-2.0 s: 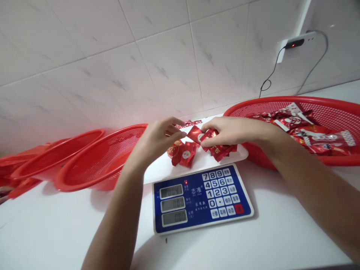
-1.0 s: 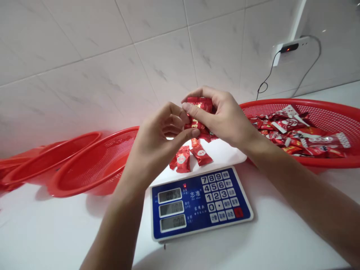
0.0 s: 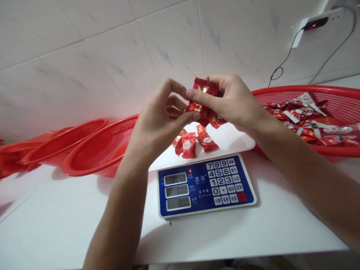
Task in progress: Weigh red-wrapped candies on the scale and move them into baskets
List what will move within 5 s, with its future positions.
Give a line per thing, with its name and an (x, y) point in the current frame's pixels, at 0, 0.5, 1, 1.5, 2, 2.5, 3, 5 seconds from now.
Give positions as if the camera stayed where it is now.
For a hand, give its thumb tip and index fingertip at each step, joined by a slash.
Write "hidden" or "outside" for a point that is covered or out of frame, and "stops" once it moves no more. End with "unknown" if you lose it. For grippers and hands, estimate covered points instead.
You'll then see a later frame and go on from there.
handful of red-wrapped candies: (206, 102) (217, 103) (226, 93) (221, 100) (224, 96) (226, 93) (250, 71) hidden
dark red candy with gold print: hidden (191, 113) (198, 130) (198, 130) (198, 130) (204, 81) (217, 52) hidden
left hand: (202, 116)/(189, 104) (186, 121)/(186, 119) (174, 98)/(172, 96) (177, 102)/(178, 99) (180, 104)/(179, 105) (166, 95)/(165, 94) (172, 96)/(174, 97) (258, 122)/(258, 116)
right hand: (177, 89)/(195, 102) (196, 92)/(201, 91) (204, 84)/(207, 82) (203, 87)/(203, 87) (209, 130)/(198, 130) (217, 80)/(209, 81) (238, 48)/(224, 44) (314, 68)/(304, 65)

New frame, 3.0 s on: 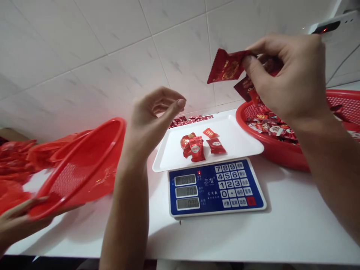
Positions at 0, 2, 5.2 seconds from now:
left hand: (187, 103)/(188, 104) (268, 126)/(267, 120) unknown
right hand: (246, 59)/(234, 56) (324, 72)/(315, 69) (295, 151)/(262, 131)

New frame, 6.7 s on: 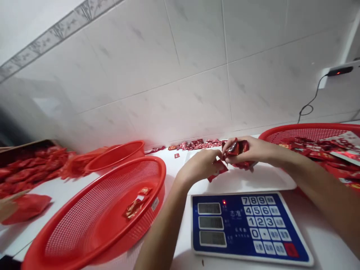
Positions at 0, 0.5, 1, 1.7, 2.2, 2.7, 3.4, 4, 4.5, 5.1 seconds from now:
handful of red-wrapped candies: (238, 153) (256, 132) (253, 135) (238, 148) (234, 147) (252, 137) (250, 138) (231, 146) (256, 133) (256, 133)
dark red candy with white print: hidden (202, 188) (197, 184) (203, 181) (207, 176) stops
red candy with round white label: (217, 170) (227, 175) stops
left hand: (221, 166)/(225, 166) (214, 139)/(210, 138) (213, 177)/(208, 167) (212, 174)/(206, 166) (227, 150)/(224, 149) (222, 140)/(217, 143) (222, 139)/(216, 141) (225, 151)/(218, 139) (214, 146)/(210, 143) (223, 132)/(222, 133)
right hand: (225, 164)/(224, 155) (235, 139)/(242, 133) (235, 144)/(237, 137) (233, 159)/(231, 152) (226, 159)/(225, 151) (234, 146)/(234, 133) (232, 147)/(232, 135) (228, 123)/(216, 136) (240, 116)/(240, 115) (241, 119)/(240, 113)

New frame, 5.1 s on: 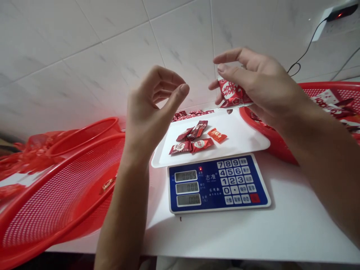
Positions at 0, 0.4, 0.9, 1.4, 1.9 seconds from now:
handful of red-wrapped candies: (233, 92) (247, 84) (264, 72) (254, 89) (246, 91)
small orange candy: (217, 136) (217, 136) (217, 136) (217, 136) (193, 112)
left hand: (191, 89)/(187, 90) (212, 106)/(204, 97) (217, 156)/(206, 120) (219, 143)/(220, 134) (202, 119)/(200, 124)
right hand: (215, 70)/(215, 64) (223, 68)/(227, 54) (231, 59)/(229, 53) (219, 88)/(219, 85) (218, 86)/(218, 88)

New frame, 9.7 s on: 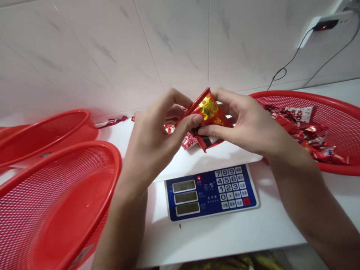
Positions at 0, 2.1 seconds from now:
bunch of red and gold candy packets: (207, 119) (302, 85)
left hand: (202, 116)/(196, 114) (235, 121)/(226, 122)
right hand: (199, 130)/(196, 114) (286, 104)/(272, 74)

